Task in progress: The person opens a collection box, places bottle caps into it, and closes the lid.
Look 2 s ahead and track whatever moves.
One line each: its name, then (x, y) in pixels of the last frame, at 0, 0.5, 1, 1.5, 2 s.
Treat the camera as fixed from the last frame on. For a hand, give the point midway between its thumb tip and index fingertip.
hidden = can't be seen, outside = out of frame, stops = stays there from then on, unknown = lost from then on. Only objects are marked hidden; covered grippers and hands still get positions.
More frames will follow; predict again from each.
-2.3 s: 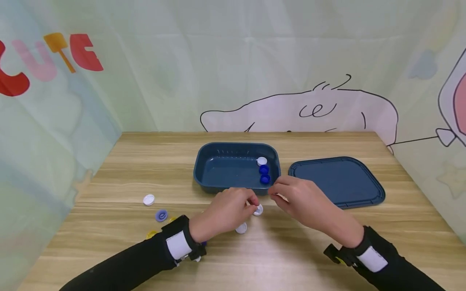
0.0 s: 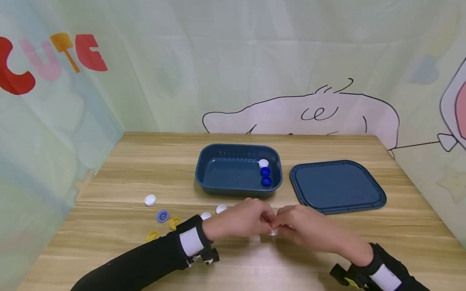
white bottle cap: (273, 232) (268, 188) (258, 162) (255, 159) hidden
left hand: (279, 228) (277, 188) (266, 162) (260, 155) (256, 158)
right hand: (279, 231) (277, 194) (267, 169) (261, 162) (257, 161)

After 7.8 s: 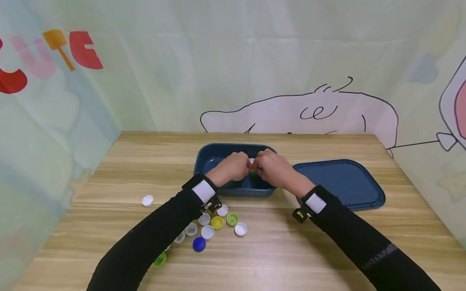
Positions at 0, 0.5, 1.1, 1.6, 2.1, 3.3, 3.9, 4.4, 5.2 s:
white bottle cap: (240, 229) (240, 229) (240, 229) (240, 229) (240, 229) (243, 246) (245, 251) (247, 252) (256, 173)
left hand: (252, 171) (252, 176) (252, 175) (254, 173) (243, 211) (242, 246) (244, 252) (250, 251) (263, 178)
right hand: (260, 170) (258, 171) (258, 170) (255, 169) (255, 206) (250, 244) (250, 250) (252, 250) (265, 180)

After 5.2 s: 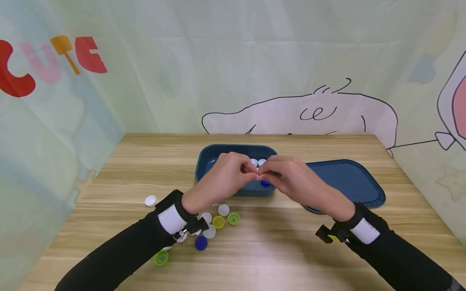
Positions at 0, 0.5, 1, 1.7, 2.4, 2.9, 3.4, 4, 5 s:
left hand: (263, 178) (259, 167) (256, 175) (255, 179) (253, 170) (238, 202) (235, 219) (243, 233) (254, 239)
right hand: (265, 179) (261, 168) (260, 177) (261, 180) (255, 175) (244, 204) (243, 223) (249, 232) (254, 237)

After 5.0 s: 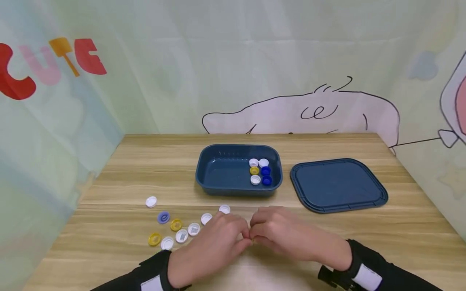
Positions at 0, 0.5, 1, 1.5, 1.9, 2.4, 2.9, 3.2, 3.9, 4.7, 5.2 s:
green bottle cap: hidden (244, 176) (244, 152) (244, 157) (243, 160) stops
left hand: (255, 239) (253, 180) (253, 154) (247, 155) (246, 157) (248, 161) (249, 159) (251, 159) (227, 201) (228, 208) (231, 212)
right hand: (256, 238) (256, 184) (253, 156) (250, 158) (250, 161) (251, 163) (251, 161) (247, 161) (234, 204) (233, 214) (235, 214)

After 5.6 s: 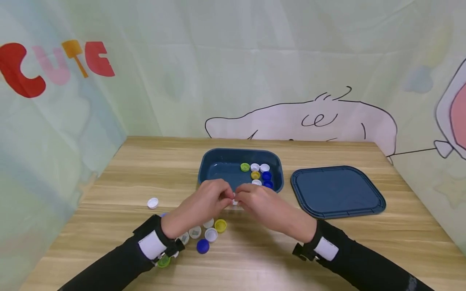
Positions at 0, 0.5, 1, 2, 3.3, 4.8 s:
white bottle cap: (235, 201) (246, 169) (245, 171) stops
yellow bottle cap: (220, 226) (220, 226) (220, 226) (220, 226) (220, 226) (237, 221)
left hand: (239, 201) (249, 170) (248, 167) (243, 172) (231, 208) (244, 212)
right hand: (241, 202) (252, 173) (251, 168) (250, 175) (235, 216) (246, 221)

